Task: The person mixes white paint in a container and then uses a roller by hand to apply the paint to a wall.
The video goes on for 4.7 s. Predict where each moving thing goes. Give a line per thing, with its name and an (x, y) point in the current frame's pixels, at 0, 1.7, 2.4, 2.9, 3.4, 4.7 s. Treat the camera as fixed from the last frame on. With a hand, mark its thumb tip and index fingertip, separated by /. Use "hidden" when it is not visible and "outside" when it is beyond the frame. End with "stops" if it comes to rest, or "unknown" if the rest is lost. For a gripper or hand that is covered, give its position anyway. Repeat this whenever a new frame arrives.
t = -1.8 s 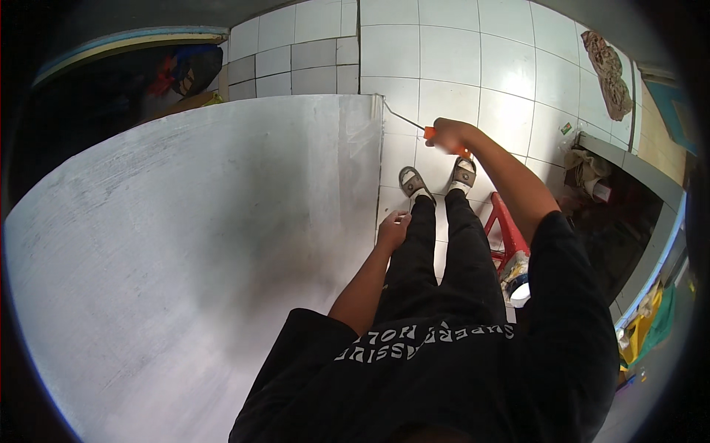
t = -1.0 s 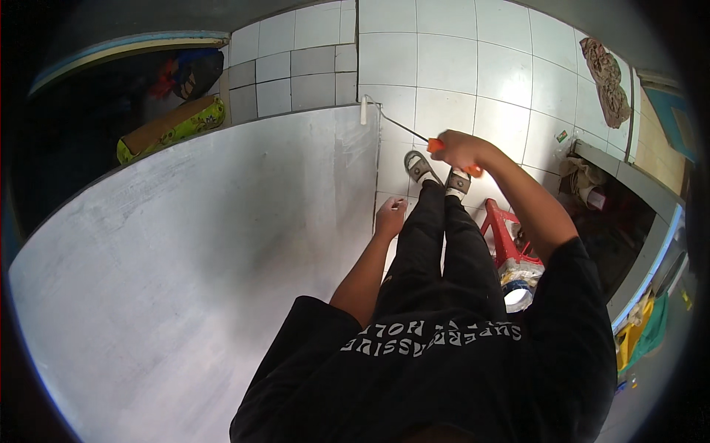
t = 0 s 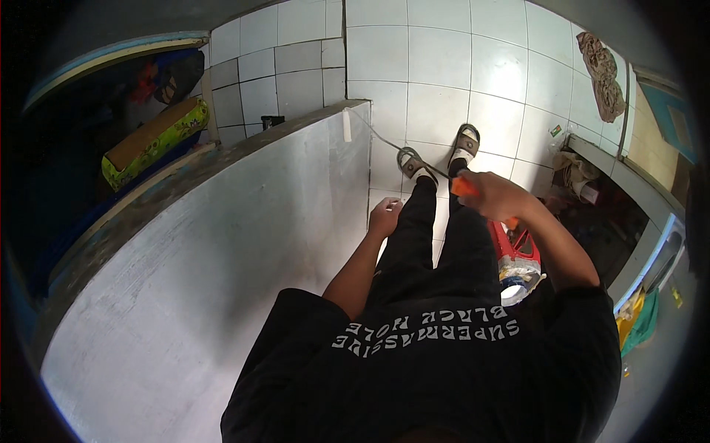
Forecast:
paint roller with orange handle: (419, 161) (399, 135) (413, 164) (419, 181) (404, 152) (403, 127)
right hand: (459, 193)/(458, 180) (420, 161)/(427, 165) (454, 196)/(455, 185) (475, 224)/(469, 208) (435, 185)/(440, 177) (423, 147)/(429, 147)

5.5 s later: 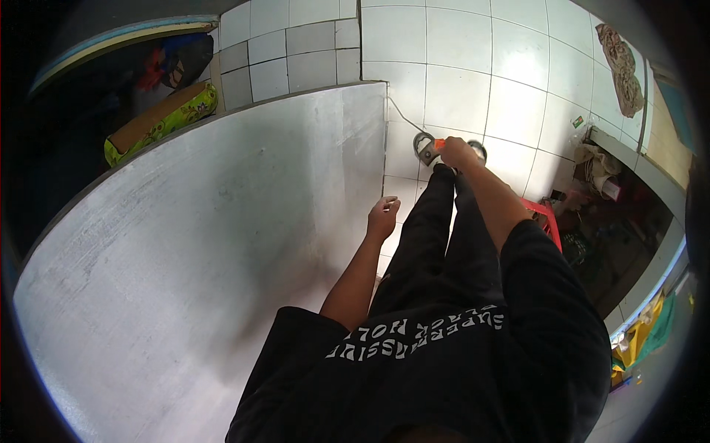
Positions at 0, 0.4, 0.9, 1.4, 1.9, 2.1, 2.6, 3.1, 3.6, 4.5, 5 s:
paint roller with orange handle: (416, 126) (434, 164) (419, 131) (438, 174) (456, 217) (454, 195) (414, 128) (453, 166) (459, 186) (452, 209) (457, 188)
left hand: (399, 201)/(395, 198) (401, 209)/(397, 206) (406, 213)/(402, 208) (405, 211)/(401, 207) (397, 216)/(393, 212) (399, 212)/(394, 207) (407, 226)/(403, 224) (401, 227)/(396, 223) (407, 221)/(402, 217) (393, 223)/(387, 216) (383, 226)/(377, 220)
right hand: (448, 151)/(450, 148) (487, 197)/(488, 189) (455, 163)/(457, 159) (485, 204)/(491, 198) (531, 262)/(530, 246) (503, 230)/(507, 218) (441, 146)/(442, 147) (509, 200)/(510, 191) (518, 221)/(522, 208) (518, 245)/(525, 221) (514, 223)/(520, 199)

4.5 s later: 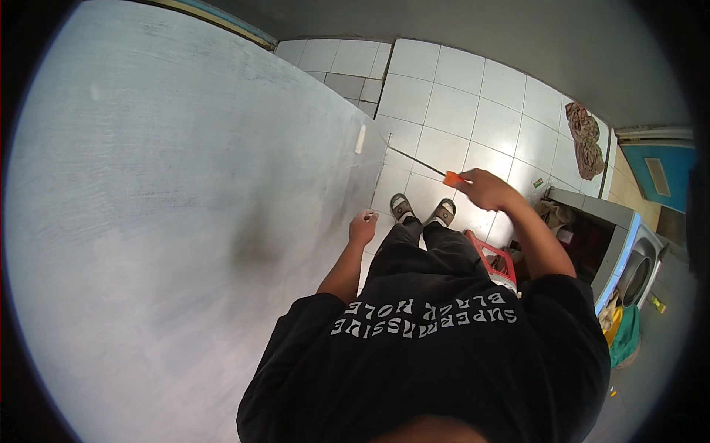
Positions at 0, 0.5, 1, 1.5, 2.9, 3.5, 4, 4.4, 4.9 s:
paint roller with orange handle: (422, 163) (425, 150) (423, 153) (420, 164) (396, 209) (397, 197) (396, 175) stops
left hand: (376, 214)/(371, 212) (368, 215)/(363, 214) (370, 222)/(365, 221) (371, 221)/(366, 219) (350, 242)/(347, 240) (354, 251)/(351, 249) (357, 270)/(355, 269) (363, 264)/(361, 263) (382, 243)/(380, 243)
right hand: (460, 182)/(467, 181) (456, 168)/(462, 167) (462, 169)/(468, 172) (457, 180)/(469, 189) (445, 226)/(458, 235) (430, 216)/(439, 221) (415, 197)/(416, 198) (412, 197)/(416, 200) (408, 197)/(414, 199)

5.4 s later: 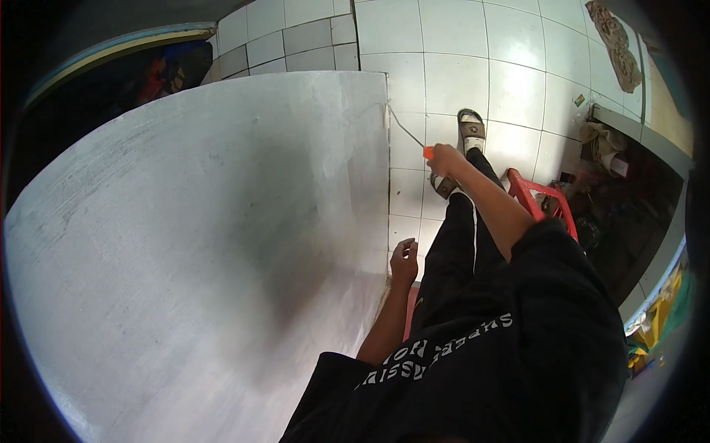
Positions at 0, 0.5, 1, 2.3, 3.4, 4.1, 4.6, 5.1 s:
paint roller with orange handle: (413, 137) (434, 172) (431, 214) (436, 331) (452, 329) (440, 240) (426, 186) (428, 158)
left hand: (415, 242)/(413, 240) (406, 249)/(403, 245) (394, 256)/(392, 251) (387, 262)/(383, 256) (385, 266)/(379, 258) (388, 277)/(384, 272) (405, 261)/(401, 254) (414, 261)/(411, 255)
right hand: (431, 162)/(438, 160) (473, 205)/(477, 187) (491, 251)/(496, 236) (520, 368)/(520, 332) (526, 359)/(526, 325) (498, 270)/(497, 253) (464, 214)/(463, 197) (452, 191)/(455, 180)

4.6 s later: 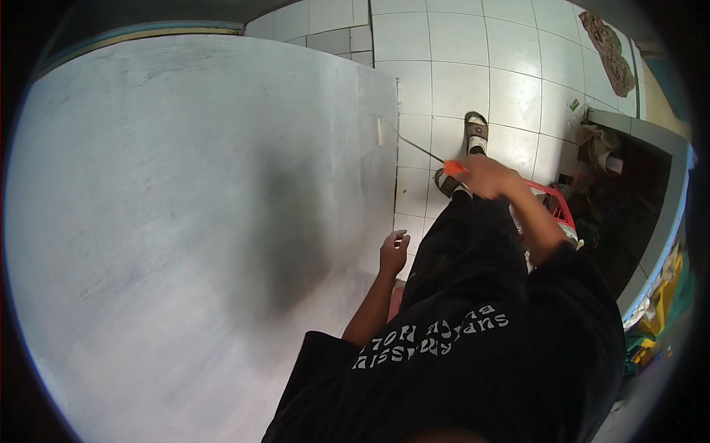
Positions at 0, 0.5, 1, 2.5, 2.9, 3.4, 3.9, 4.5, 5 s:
paint roller with orange handle: (427, 153) (430, 137) (437, 145) (425, 131) (428, 142) (426, 138) (425, 134) (425, 155) (431, 195)
left hand: (407, 236)/(403, 232) (415, 239)/(412, 236) (420, 229)/(417, 226) (417, 228)/(417, 228) (418, 232)/(416, 230) (413, 222)/(410, 220) (426, 193)/(422, 190) (405, 235)/(402, 233) (393, 223)/(389, 220)
right hand: (460, 176)/(460, 165) (451, 166)/(455, 159) (473, 171)/(470, 158) (438, 154)/(444, 156) (459, 165)/(458, 160) (461, 166)/(461, 159) (447, 155)/(451, 160) (464, 178)/(464, 168) (495, 226)/(485, 205)

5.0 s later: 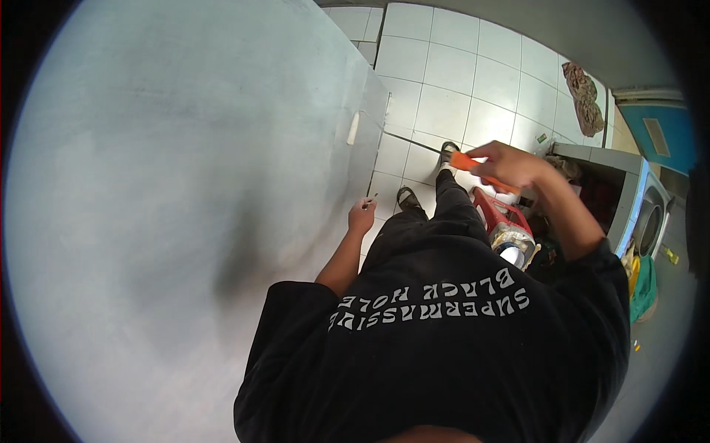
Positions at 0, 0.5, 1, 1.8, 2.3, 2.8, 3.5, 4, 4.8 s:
paint roller with orange handle: (426, 147) (424, 160) (421, 168) (409, 167) (411, 161) (410, 154) (412, 154) (407, 149) (405, 149)
left hand: (376, 201)/(371, 200) (372, 205)/(368, 204) (371, 204)/(366, 203) (378, 229)/(374, 227) (381, 235)/(378, 233) (386, 229)/(383, 227) (381, 234)/(378, 232) (387, 226)/(384, 225) (387, 225)/(384, 223)
right hand: (473, 171)/(465, 163) (490, 192)/(478, 176) (475, 202)/(471, 184) (445, 197)/(444, 186) (443, 189)/(443, 180) (431, 177)/(433, 172) (437, 178)/(438, 173) (418, 166)/(422, 168) (419, 168)/(420, 170)

